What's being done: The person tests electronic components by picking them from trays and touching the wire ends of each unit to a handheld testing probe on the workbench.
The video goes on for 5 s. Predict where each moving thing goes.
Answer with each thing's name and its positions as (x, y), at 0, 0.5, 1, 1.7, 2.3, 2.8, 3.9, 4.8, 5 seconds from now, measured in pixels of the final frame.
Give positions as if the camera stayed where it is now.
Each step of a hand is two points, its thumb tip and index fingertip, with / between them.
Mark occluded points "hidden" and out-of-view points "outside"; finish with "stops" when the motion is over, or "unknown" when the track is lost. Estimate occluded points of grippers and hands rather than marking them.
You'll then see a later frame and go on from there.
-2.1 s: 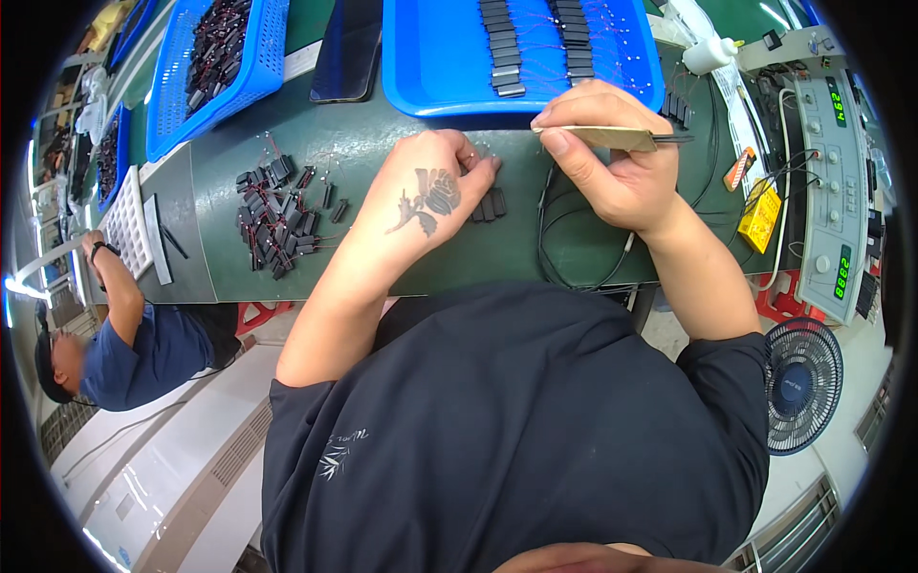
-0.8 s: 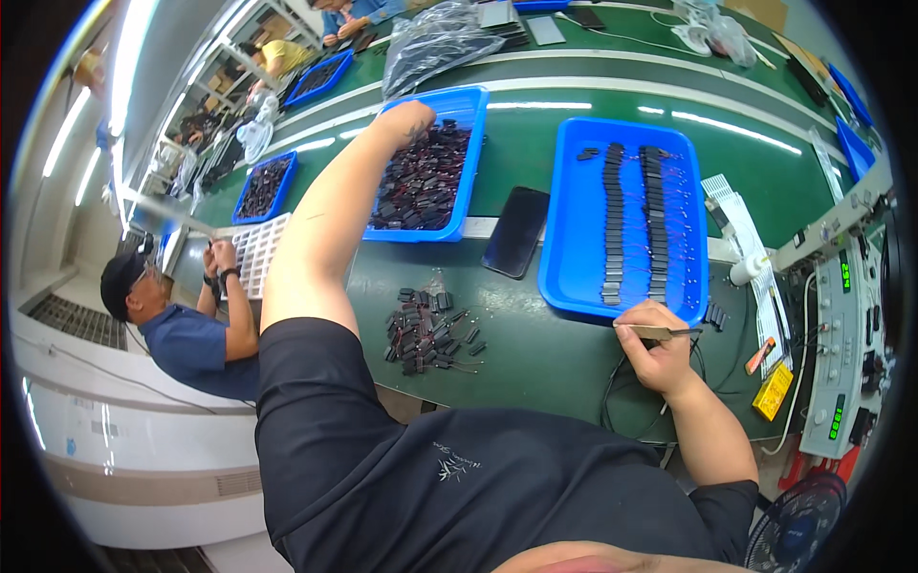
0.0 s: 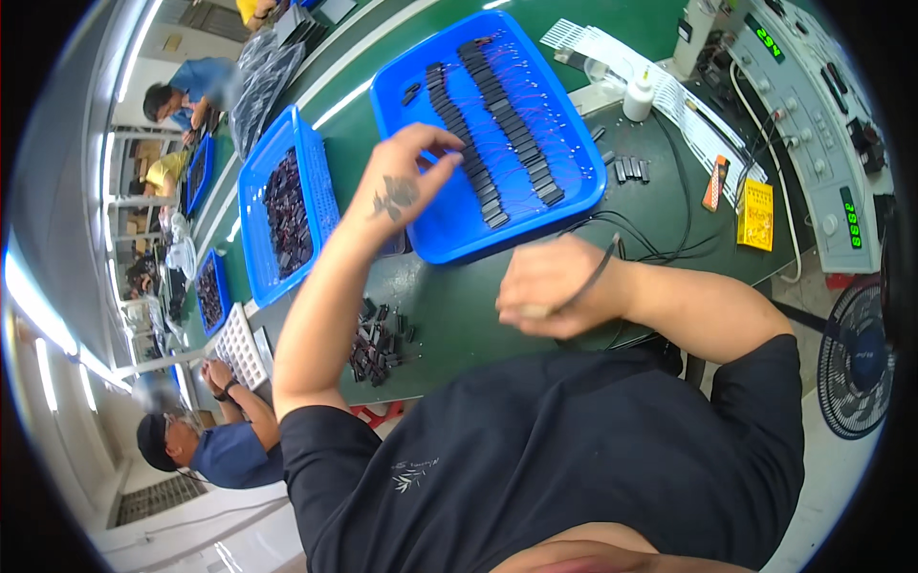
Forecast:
tape-wrapped testing probe: (534, 311) (509, 319) (503, 318) (504, 316) (506, 315) (505, 311) (501, 314) (562, 237) (553, 225)
bunch of black wired components: (522, 143) (522, 143) (522, 143) (524, 153) (514, 154) (513, 160) (501, 145) (462, 251) (468, 274)
left hand: (448, 161)/(451, 142) (521, 173)/(513, 139) (524, 166)/(503, 135) (528, 170)/(510, 138) (516, 175)/(502, 144) (509, 183)/(506, 142) (498, 169)/(506, 133) (453, 231)/(470, 221) (471, 248)/(483, 238)
right hand: (512, 303)/(507, 302) (502, 317)/(503, 312) (500, 315)/(503, 311) (498, 317)/(502, 311) (500, 317)/(506, 310) (500, 313)/(508, 308) (498, 314)/(509, 307) (525, 263)/(517, 254) (525, 244)/(516, 231)

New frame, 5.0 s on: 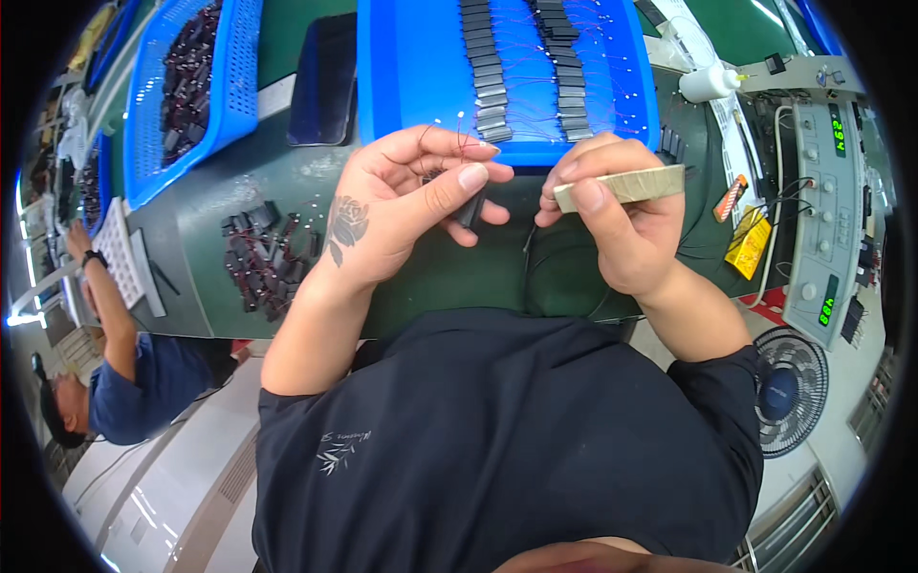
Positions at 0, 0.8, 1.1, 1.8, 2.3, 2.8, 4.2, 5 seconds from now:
tape-wrapped testing probe: (624, 186) (602, 168) (599, 172) (591, 174) (591, 172) (598, 190) (564, 231) (570, 180)
bunch of black wired components: (465, 205) (459, 226) (456, 225) (451, 224) (451, 223) (482, 236) (474, 262) (474, 262)
left hand: (470, 164)/(484, 154) (502, 198)/(496, 184) (500, 201)/(489, 192) (501, 203)/(488, 198) (502, 201)/(491, 196) (503, 185)/(508, 186) (476, 195)/(485, 181) (488, 200)/(482, 191)
right hand: (572, 193)/(564, 170) (567, 172)/(543, 157) (565, 174)/(541, 157) (556, 175)/(536, 158) (556, 174)/(535, 156) (538, 194)/(528, 179) (520, 229)/(513, 223) (527, 187)/(510, 169)

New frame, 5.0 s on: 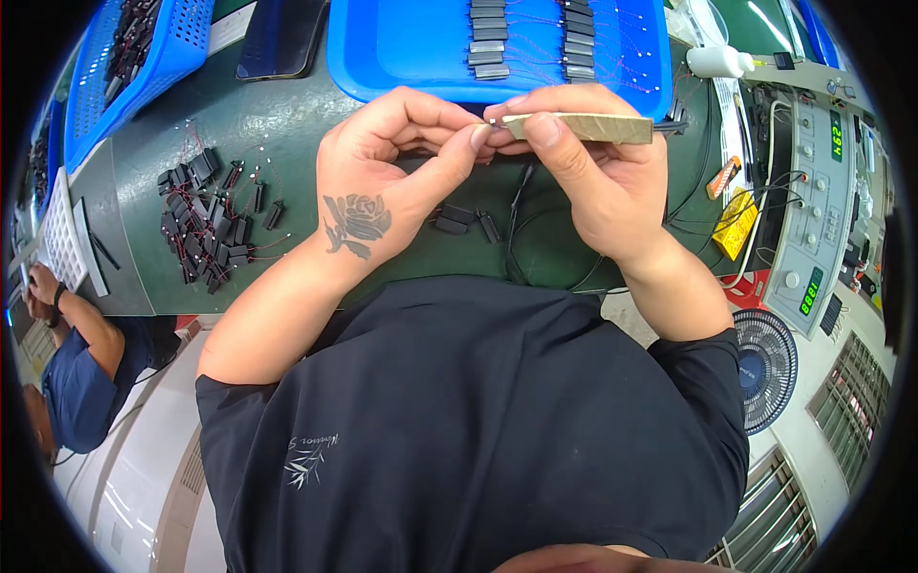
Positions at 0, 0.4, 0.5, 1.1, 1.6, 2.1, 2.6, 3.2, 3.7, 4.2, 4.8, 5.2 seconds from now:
tape-wrapped testing probe: (585, 127) (578, 131) (579, 131) (577, 126) (588, 145) (615, 201) (519, 203) (611, 110) (594, 127) (588, 126) (596, 122) (652, 157)
bunch of black wired components: (453, 219) (453, 219) (453, 219) (453, 219) (453, 219) (451, 216) hidden hidden (424, 172) (421, 175) (421, 157) hidden
black wired component: hidden hidden hidden hidden hidden (498, 231) (466, 249) stops
left hand: (476, 144)/(470, 133) (478, 146)/(472, 135) (480, 147)/(472, 137) (480, 150)/(475, 140) (414, 180)/(418, 143) (396, 210)/(409, 188) (369, 218)/(356, 207) (487, 149)/(475, 141) (486, 161)/(464, 164) (482, 163)/(461, 165) (467, 138)/(458, 142) (402, 95)/(411, 94)
right hand: (534, 129)/(512, 108) (529, 131)/(508, 107) (528, 133)/(508, 108) (526, 131)/(505, 110) (519, 154)/(508, 134) (532, 239)/(515, 226) (484, 242)/(471, 233) (569, 109)/(541, 87) (551, 131)/(521, 112) (538, 134)/(514, 116) (541, 131)/(520, 108) (622, 155)/(588, 136)

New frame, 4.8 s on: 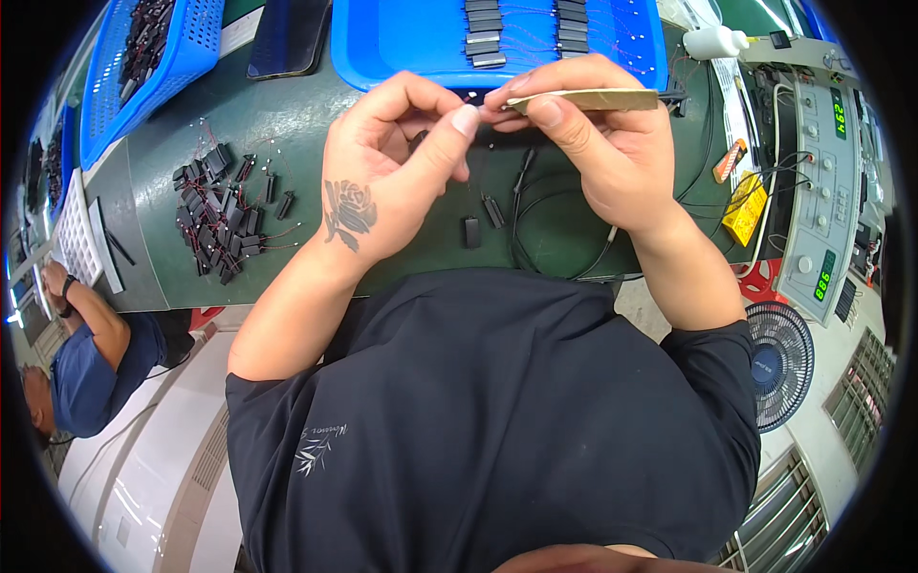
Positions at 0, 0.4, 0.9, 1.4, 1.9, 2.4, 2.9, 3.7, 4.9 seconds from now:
tape-wrapped testing probe: (588, 100) (640, 124) (513, 224) (594, 110) (582, 115) (581, 115) (579, 114) (594, 149) (606, 122)
bunch of black wired components: (422, 143) hidden hidden hidden hidden hidden hidden hidden (464, 243)
left hand: (466, 124)/(458, 128) (399, 84)/(409, 83) (408, 95)/(412, 71) (472, 134)/(468, 121) (492, 158)/(481, 160) (488, 157)/(475, 163) (487, 159)/(474, 163) (434, 197)/(434, 192) (442, 245)/(460, 227)
right hand: (535, 111)/(514, 91) (610, 124)/(576, 108) (464, 248)/(454, 241) (539, 123)/(519, 98) (539, 130)/(511, 114) (535, 128)/(509, 112) (528, 129)/(508, 115) (527, 176)/(512, 169) (560, 121)/(539, 138)

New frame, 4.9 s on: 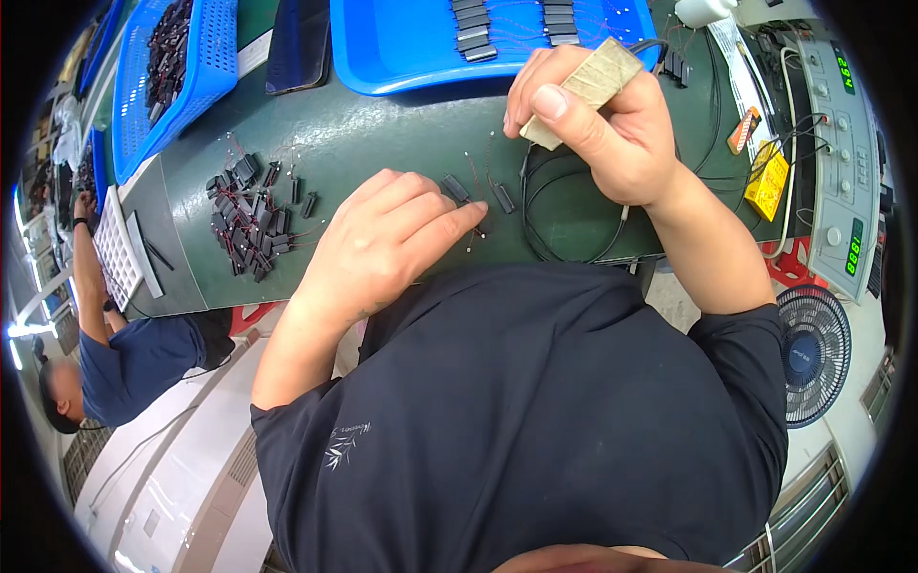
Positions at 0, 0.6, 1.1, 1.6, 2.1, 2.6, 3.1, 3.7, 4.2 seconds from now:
tape-wrapped testing probe: (585, 92) (589, 85) (592, 88) (598, 87) (605, 86) (601, 87) (605, 112) (595, 115) (573, 121)
bunch of black wired components: (475, 229) (470, 233) (469, 224) (482, 221) (485, 217) (434, 196) (138, 51) hidden hidden
left hand: (454, 233)/(470, 215) (457, 248)/(466, 231) (466, 192)/(452, 155) (490, 187)/(469, 135) (501, 178)/(489, 131) (425, 184)/(408, 147) (122, 42)/(114, 33) outside unknown

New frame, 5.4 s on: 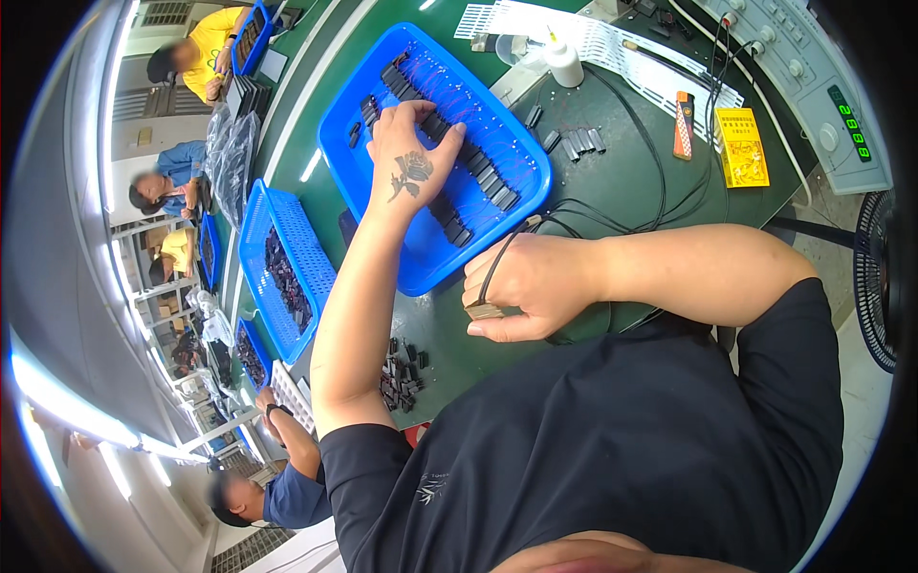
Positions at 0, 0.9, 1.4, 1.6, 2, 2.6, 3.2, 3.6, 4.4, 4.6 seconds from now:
tape-wrapped testing probe: (485, 311) (479, 316) (477, 320) (477, 322) (477, 323) (475, 324) (477, 321) (515, 244) (505, 279) (508, 276)
bunch of black wired components: (435, 127) (443, 125) (440, 122) (439, 123) (440, 137) (434, 131) (399, 151) (407, 278) (443, 338) (447, 327)
left hand: (459, 131)/(430, 110) (455, 125)/(435, 113) (452, 121)/(438, 122) (450, 122)/(439, 125) (432, 125)/(426, 129) (419, 126)/(413, 126) (373, 159)/(369, 153) (394, 282)/(382, 281) (437, 313)/(447, 314) (437, 302)/(453, 298)
right hand: (482, 323)/(502, 311) (481, 326)/(497, 313) (481, 327)/(498, 315) (481, 328)/(499, 316) (481, 331)/(508, 317) (481, 330)/(512, 315) (483, 328)/(504, 317) (478, 273)/(438, 255) (489, 323)/(481, 308) (490, 318)/(477, 300)

